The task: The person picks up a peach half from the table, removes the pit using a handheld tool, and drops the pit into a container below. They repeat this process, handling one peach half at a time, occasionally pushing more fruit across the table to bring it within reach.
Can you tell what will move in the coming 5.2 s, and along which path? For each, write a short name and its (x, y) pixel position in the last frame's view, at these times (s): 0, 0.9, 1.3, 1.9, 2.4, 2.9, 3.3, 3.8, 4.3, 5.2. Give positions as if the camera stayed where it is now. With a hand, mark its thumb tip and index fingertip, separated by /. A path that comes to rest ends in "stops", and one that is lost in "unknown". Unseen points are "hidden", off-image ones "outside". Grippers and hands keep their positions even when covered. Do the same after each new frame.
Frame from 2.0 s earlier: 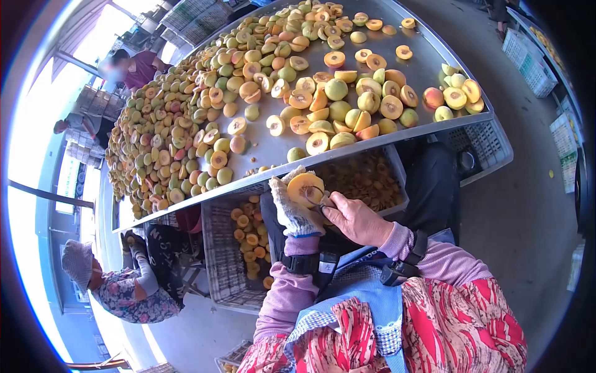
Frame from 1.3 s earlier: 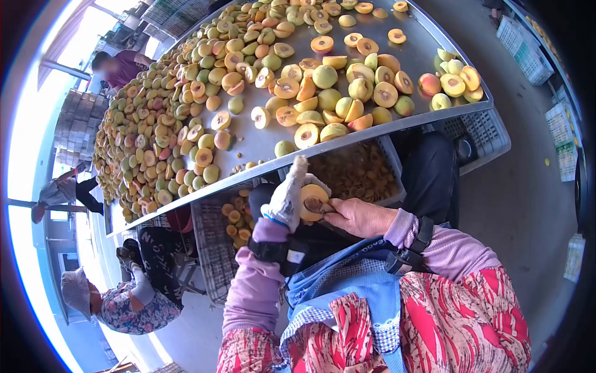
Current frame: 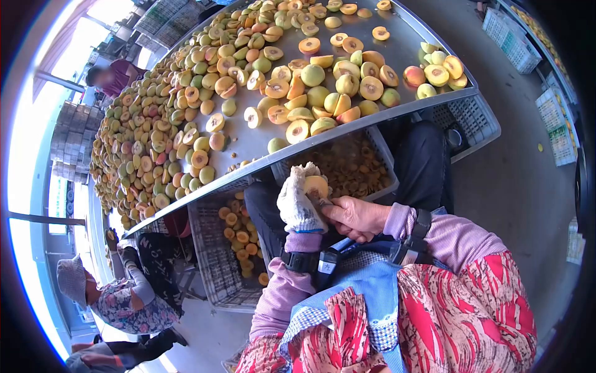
metal pitting tool: (321, 200) (325, 181) (340, 175) (336, 181) (311, 174) (310, 189) (308, 188) (310, 195) (313, 206) (315, 211)
peach half: (315, 187) (316, 175) (244, 194) hidden hidden hidden hidden hidden hidden hidden
peach half: (253, 117) (253, 117) (253, 117) (259, 111) (283, 170) (303, 183) (297, 181) (299, 183) (302, 197) (306, 200)
left hand: (295, 170)/(309, 168) (293, 167)/(312, 164) (222, 185)/(233, 179) (263, 115)/(248, 108) (259, 165)/(279, 151) (281, 178)/(291, 163) (274, 171)/(286, 160) (276, 172)/(288, 166) (282, 179)/(296, 174) (292, 183)/(300, 181)
right hand: (322, 206)/(328, 220) (336, 188)/(341, 181) (347, 190)/(350, 179) (339, 185)/(343, 183) (315, 183)/(317, 185) (314, 201)/(320, 197) (312, 198)/(317, 193) (311, 203)/(308, 210) (313, 218)/(311, 216) (317, 222)/(315, 223)

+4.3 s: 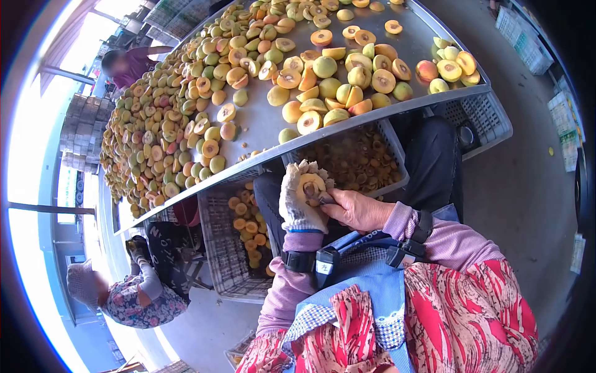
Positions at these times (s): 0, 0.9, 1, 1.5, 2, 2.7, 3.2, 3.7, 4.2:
metal pitting tool: (322, 197) (324, 202) (327, 205) (336, 200) (348, 162) (354, 177) (322, 164) (321, 152) (330, 183)
peach half: (311, 187) (314, 191) (317, 197) (330, 185) (309, 178) hidden hidden hidden hidden
peach half: (292, 112) (292, 112) (292, 112) (292, 112) (292, 112) (293, 109) (304, 162) (321, 178) (311, 171)
left hand: (291, 169)/(306, 165) (302, 174)/(310, 171) (310, 176)/(317, 175) (322, 167)/(327, 169) (287, 164)/(293, 164) (294, 116)/(289, 96) (283, 159)/(303, 143) (303, 163)/(320, 155) (292, 157)/(315, 154)
right hand: (322, 209)/(320, 207) (326, 213)/(324, 215) (327, 214)/(328, 217) (336, 207)/(333, 195) (350, 173)/(358, 168) (353, 183)/(356, 179) (328, 176)/(330, 178) (327, 166)/(328, 151) (331, 198)/(331, 191)

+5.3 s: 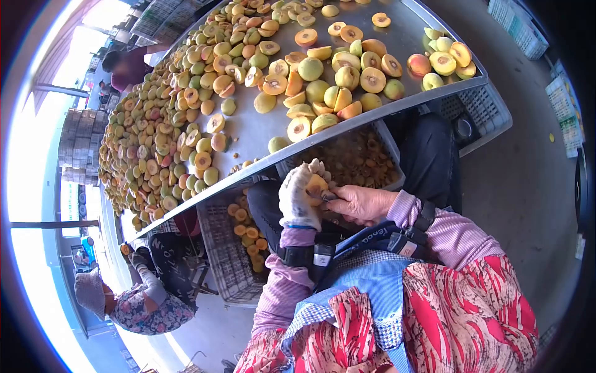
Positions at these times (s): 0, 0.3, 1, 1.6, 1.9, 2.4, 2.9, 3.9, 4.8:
metal pitting tool: (327, 196) (325, 217) (343, 181) (346, 163) (323, 167) (318, 185) (318, 183) (316, 195) (314, 201)
peach half: (316, 188) (297, 192) (256, 201) hidden hidden hidden hidden hidden hidden
peach half: (299, 129) (299, 129) (299, 129) (302, 122) (293, 150) (306, 179) (307, 176) (306, 188) (306, 192)
left hand: (309, 171)/(318, 166) (327, 194)/(332, 188) (242, 186)/(246, 185) (306, 125)/(292, 120) (288, 142)/(292, 132) (278, 172)/(295, 156) (282, 171)/(292, 154) (275, 177)/(301, 165) (279, 173)/(300, 169)
right hand: (326, 207)/(327, 212) (331, 217)/(345, 230) (347, 190)/(352, 180) (348, 171)/(351, 166) (329, 178)/(331, 175) (320, 198)/(326, 193) (319, 197)/(326, 191) (321, 208)/(324, 197) (316, 213)/(316, 206)

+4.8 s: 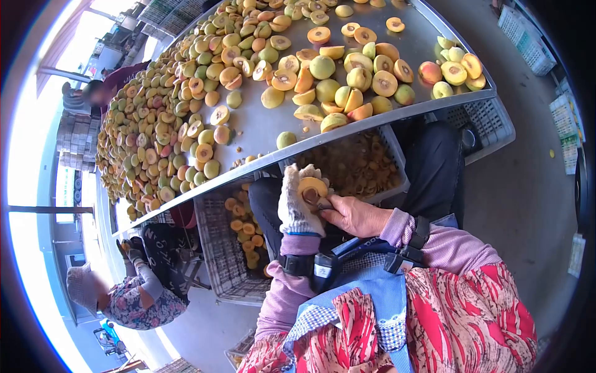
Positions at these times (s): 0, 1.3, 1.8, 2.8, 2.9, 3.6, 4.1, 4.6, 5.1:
metal pitting tool: (319, 201) (340, 174) (334, 178) (320, 188) (322, 191) (322, 194) (325, 206) (340, 215) (344, 171)
peach half: (312, 191) (272, 196) hidden hidden hidden hidden hidden hidden hidden
peach half: (309, 113) (309, 113) (313, 110) (311, 178) (311, 182) (313, 184) (317, 188) (328, 195) (254, 188)
left hand: (287, 170)/(308, 168) (244, 185)/(257, 181) (316, 116)/(309, 96) (266, 175)/(301, 162) (266, 175)/(304, 165) (280, 165)/(307, 161) (305, 176)/(312, 174) (312, 174)/(331, 171) (236, 174)/(242, 169)
right hand: (321, 213)/(321, 207) (341, 188)/(348, 181) (366, 198)/(363, 183) (322, 200)/(328, 194) (323, 201)/(328, 195) (322, 202)/(323, 202) (324, 216)/(325, 219) (342, 208)/(352, 227) (350, 182)/(351, 200)

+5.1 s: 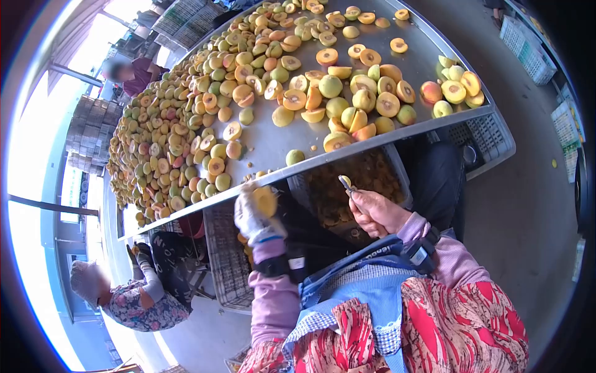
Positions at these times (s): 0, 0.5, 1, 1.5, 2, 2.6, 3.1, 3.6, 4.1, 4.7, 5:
metal pitting tool: (348, 187) (338, 185) (328, 182) (328, 202) (335, 199) (338, 211) (354, 218) (368, 188) (363, 182) (339, 202) (333, 204)
peach half: (282, 116) (284, 110) (294, 160) (319, 193) (326, 193) (338, 196) (347, 199) hidden hidden hidden hidden
peach half: (313, 116) (313, 116) (313, 116) (313, 116) (313, 116) (313, 116) (313, 116) (313, 116) (316, 114) (319, 189) (321, 200)
left hand: (248, 187)/(253, 183) (295, 118)/(276, 102) (271, 150)/(295, 142) (298, 188)/(313, 176) (303, 174)/(327, 173) (329, 181)/(336, 185) (329, 176)/(349, 176) (324, 173)/(319, 166) (313, 112)/(304, 111) (297, 176)/(312, 168) (287, 187)/(313, 181)
right hand: (354, 198)/(354, 214) (353, 202)/(355, 198) (334, 193)/(337, 199) (332, 213)/(333, 216) (337, 210)/(333, 218) (339, 214)/(351, 229) (358, 210)/(361, 233) (369, 184)/(367, 200) (364, 188)/(365, 204) (341, 210)/(343, 209) (336, 214)/(340, 211)

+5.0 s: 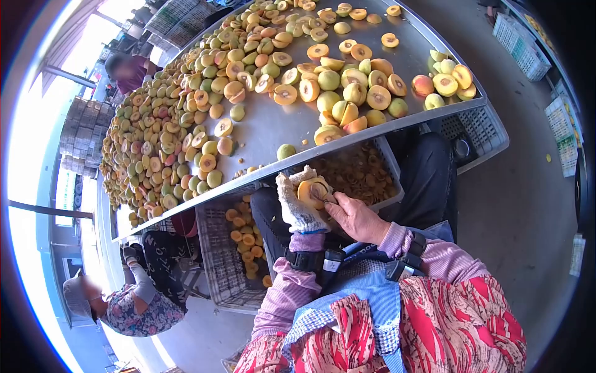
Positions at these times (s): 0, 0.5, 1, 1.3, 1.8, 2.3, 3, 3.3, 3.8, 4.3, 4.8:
metal pitting tool: (325, 196) (325, 200) (328, 202) (334, 204) (344, 210) (354, 215) (327, 209) (338, 195) (355, 172) (330, 185) (327, 185)
peach half: (313, 192) (315, 193) (318, 196) (327, 194) (334, 198) (342, 202) (310, 180) hidden hidden hidden hidden
peach half: (329, 135) (329, 135) (329, 135) (329, 135) (329, 135) (329, 135) (329, 135) (329, 135) (327, 125) (313, 178) (317, 180)
left hand: (277, 180)/(304, 173) (277, 174)/(313, 174) (292, 172)/(323, 171) (314, 172)/(325, 176) (347, 210)/(347, 209) (333, 175)/(348, 179) (286, 162)/(307, 160) (222, 178)/(215, 179) (327, 122)/(319, 117) (292, 164)/(304, 153) (296, 167)/(308, 157)
right hand: (328, 206)/(332, 203) (325, 209)/(325, 210) (332, 206)/(338, 221) (334, 211)/(345, 224) (341, 224)/(354, 239) (356, 209)/(363, 231) (333, 213)/(344, 225) (352, 203)/(355, 195) (355, 179)/(353, 183) (333, 197)/(335, 193) (327, 196)/(332, 193)

